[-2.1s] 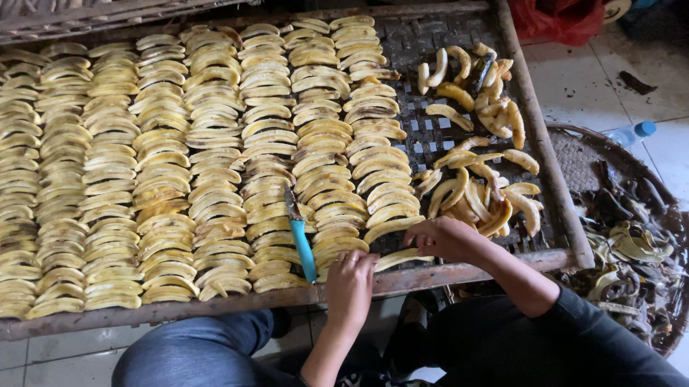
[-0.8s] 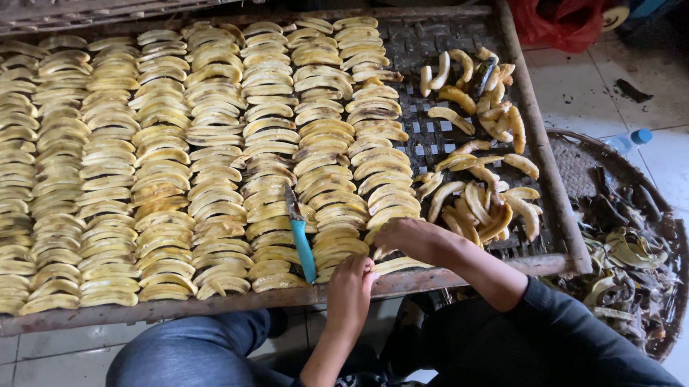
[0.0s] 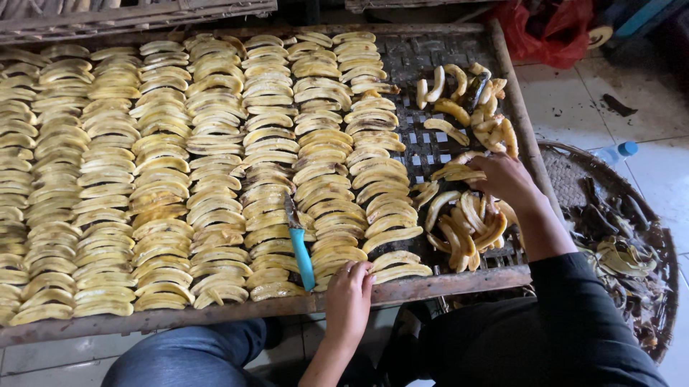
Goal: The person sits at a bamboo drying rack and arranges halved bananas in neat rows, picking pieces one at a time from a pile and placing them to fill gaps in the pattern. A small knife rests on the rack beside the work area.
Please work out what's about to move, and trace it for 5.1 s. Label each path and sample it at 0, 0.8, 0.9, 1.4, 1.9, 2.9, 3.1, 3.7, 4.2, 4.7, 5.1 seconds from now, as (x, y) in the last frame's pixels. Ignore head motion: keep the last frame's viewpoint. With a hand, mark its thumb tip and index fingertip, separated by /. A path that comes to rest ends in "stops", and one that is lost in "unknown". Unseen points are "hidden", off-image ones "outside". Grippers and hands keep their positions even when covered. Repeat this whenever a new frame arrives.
yellow banana slice: (461, 172) (451, 179) (451, 179) (420, 236) (385, 243) (391, 249) stops
arched banana slice: hidden hidden hidden hidden hidden (553, 220) (537, 244) (516, 256) (548, 250) stops
browned banana slice: hidden hidden hidden hidden hidden hidden hidden (506, 218) (540, 221) (516, 236) (538, 239)
left hand: (372, 277)/(369, 267) (372, 277)/(370, 264) (373, 277)/(370, 264) (373, 277)/(369, 267) (373, 277)/(368, 265) (465, 258)/(456, 233) (462, 261)/(455, 242) (467, 265)/(451, 240) (465, 255)/(457, 241) (460, 253)/(455, 242) (459, 252)/(456, 241)
right hand: (471, 183)/(471, 166) (462, 192)/(456, 174) (462, 189)/(457, 174) (434, 239)/(426, 227) (399, 243)/(398, 235) (534, 229)/(537, 213) (531, 254)/(529, 242) (469, 228)/(488, 242) (517, 197)/(515, 193) (499, 247)/(502, 239) (495, 233)/(497, 213)

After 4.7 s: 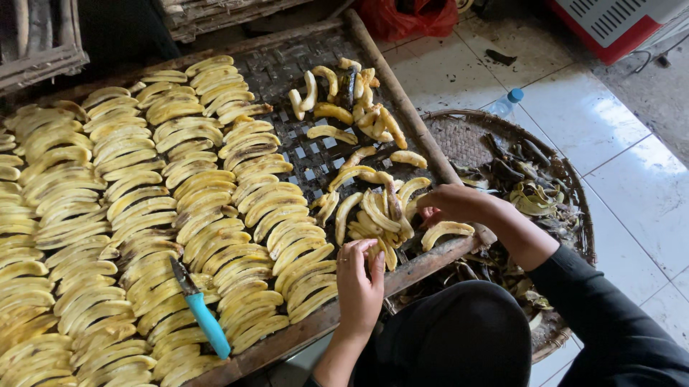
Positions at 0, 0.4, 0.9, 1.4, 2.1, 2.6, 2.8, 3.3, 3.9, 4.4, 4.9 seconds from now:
golden banana slice: hidden (415, 205) (424, 195) (434, 186) (433, 206) stops
curved yellow banana slice: hidden hidden (410, 187) (410, 187) (407, 189) (410, 196) (424, 194) stops
left hand: (381, 252)/(374, 242) (380, 251)/(375, 241) (379, 252)/(375, 247) (376, 254)/(375, 247) (378, 255)/(376, 250) (393, 258)/(389, 251) (389, 254)/(385, 248) (393, 249)/(389, 240) (385, 240)/(379, 233) (395, 195)/(380, 185) (403, 161)/(400, 155)
right hand: (428, 226)/(429, 217) (420, 215)/(416, 195) (434, 197)/(429, 190) (437, 189)/(444, 172) (421, 213)/(420, 208) (420, 199)/(412, 187) (436, 194)/(431, 184) (376, 181)/(392, 169) (444, 181)/(438, 171) (409, 160)/(413, 150) (411, 162)/(403, 156)

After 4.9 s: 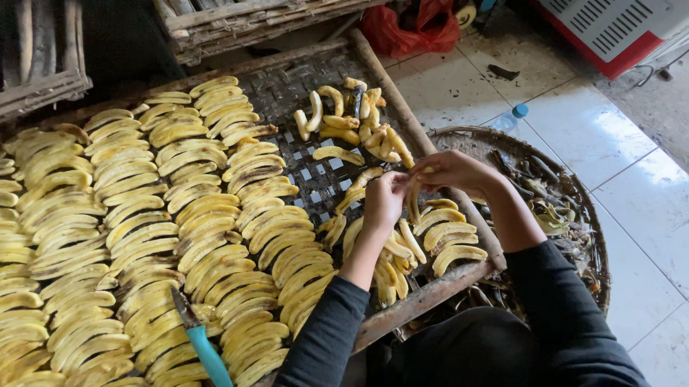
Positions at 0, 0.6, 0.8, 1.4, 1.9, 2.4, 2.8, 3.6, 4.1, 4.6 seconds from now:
thick banana slice: (413, 189) (426, 197) stops
short banana slice: hidden (374, 174) (387, 164) (409, 179) (407, 176) (407, 176) (407, 176) (407, 176) hidden hidden
thin yellow banana slice: hidden hidden hidden hidden (360, 199) (373, 197) (378, 193) (435, 159) (431, 165) (414, 178)
small banana slice: hidden hidden hidden hidden hidden hidden hidden hidden (359, 185) (349, 195)
left hand: (410, 179)/(406, 172) (387, 197)/(387, 189) (393, 172)/(395, 168) (403, 241)/(418, 233) (409, 229)/(405, 220) (376, 200)/(372, 187) (373, 190)/(375, 182) (387, 195)/(386, 178) (402, 179)/(397, 172) (337, 187)/(339, 192)
right hand: (418, 180)/(409, 173) (435, 181)/(433, 176) (415, 175)/(404, 181) (418, 168)/(414, 162) (415, 233)/(408, 206) (428, 176)/(423, 171) (417, 173)/(417, 163) (440, 156)/(447, 147) (444, 160)/(443, 157) (419, 167)/(422, 153)

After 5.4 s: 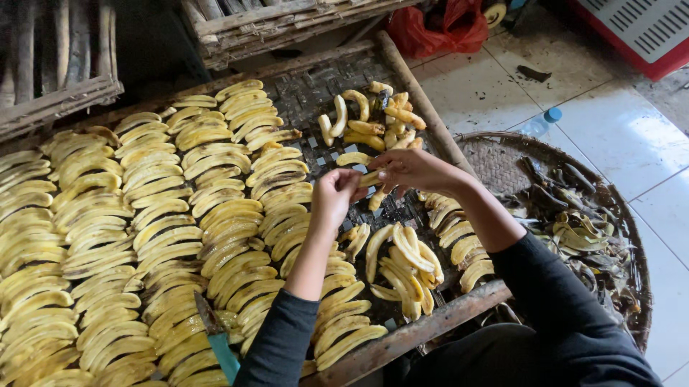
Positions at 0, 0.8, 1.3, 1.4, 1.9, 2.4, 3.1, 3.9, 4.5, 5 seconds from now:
small banana slice: (369, 180) (441, 166) (438, 176) (439, 176) (445, 171) stops
brown-streaked banana slice: (378, 199) (393, 179) (390, 190) (390, 196) (390, 192) (386, 178) (359, 194) (351, 203) stops
split banana slice: hidden hidden hidden hidden hidden hidden (334, 180) (319, 188) (354, 208) (348, 222)
left hand: (357, 177)/(360, 176) (382, 189)/(372, 183) (378, 191)/(380, 192) (380, 193)/(382, 191) (388, 189)/(366, 175) (390, 191)/(384, 179) (331, 186)/(331, 176) (317, 194)/(317, 188) (342, 218)/(348, 204) (341, 231)/(337, 220)
right hand: (381, 175)/(375, 171) (453, 160)/(445, 155) (438, 168)/(428, 166) (435, 167)/(429, 161) (389, 202)/(387, 187) (390, 184)/(389, 179) (369, 192)/(366, 181) (357, 184)/(355, 175) (379, 193)/(374, 192) (364, 238)/(359, 221)

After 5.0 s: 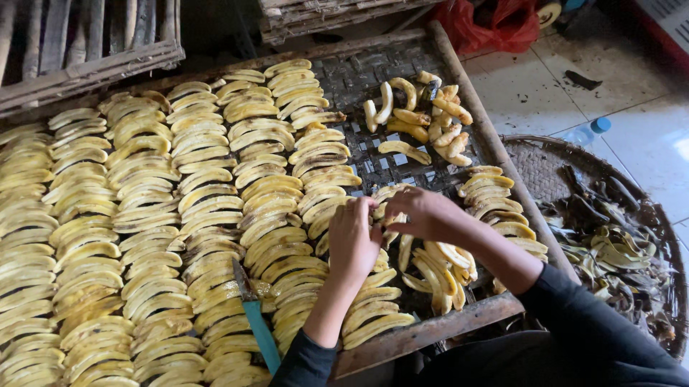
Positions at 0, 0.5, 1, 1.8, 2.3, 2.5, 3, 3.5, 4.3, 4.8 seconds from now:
split banana slice: (382, 210) hidden hidden (397, 201) stops
small pale banana slice: hidden hidden (377, 199) (389, 176) (484, 154) (483, 160) stops
long curved banana slice: (405, 250) (405, 250) (405, 250) (405, 250) (405, 250) (405, 250) (405, 250) (409, 220) (397, 199) (402, 206)
left hand: (373, 219)/(371, 207) (334, 222)/(328, 210) (338, 231)/(332, 224) (384, 243)/(375, 233) (394, 252)/(387, 242) (395, 254)/(388, 245) (409, 242)/(390, 231) (396, 224)/(388, 210) (387, 219)/(375, 202) (419, 228)/(407, 228)
right hand: (394, 228)/(391, 211) (369, 191)/(371, 187) (392, 204)/(390, 196) (401, 171)/(397, 167) (502, 149)/(497, 145) (498, 154)/(493, 149) (441, 205)/(438, 198) (433, 228)/(427, 201) (412, 192)/(410, 189) (424, 224)/(443, 210)

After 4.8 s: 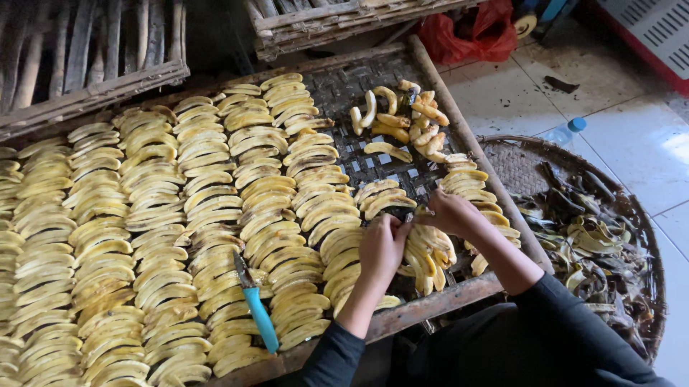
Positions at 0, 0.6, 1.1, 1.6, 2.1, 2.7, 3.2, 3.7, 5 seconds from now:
pale arched banana slice: (420, 215) (401, 205) (388, 215) stops
slender banana slice: hidden hidden hidden hidden hidden (419, 255) (388, 220) (395, 221) (395, 221)
left hand: (408, 225)/(397, 226) (385, 223)/(371, 211) (376, 231)/(368, 219) (396, 244)/(387, 236) (412, 280)/(414, 250) (405, 254)/(403, 246) (386, 232)/(383, 215) (413, 275)/(400, 250) (416, 280)/(411, 266)
right hand: (415, 224)/(433, 210) (419, 191)/(418, 189) (405, 219)/(407, 213) (406, 238)/(412, 219) (414, 246)/(410, 219) (440, 204)/(440, 184) (407, 214)/(400, 215) (413, 233)/(421, 225) (395, 149)/(398, 142)

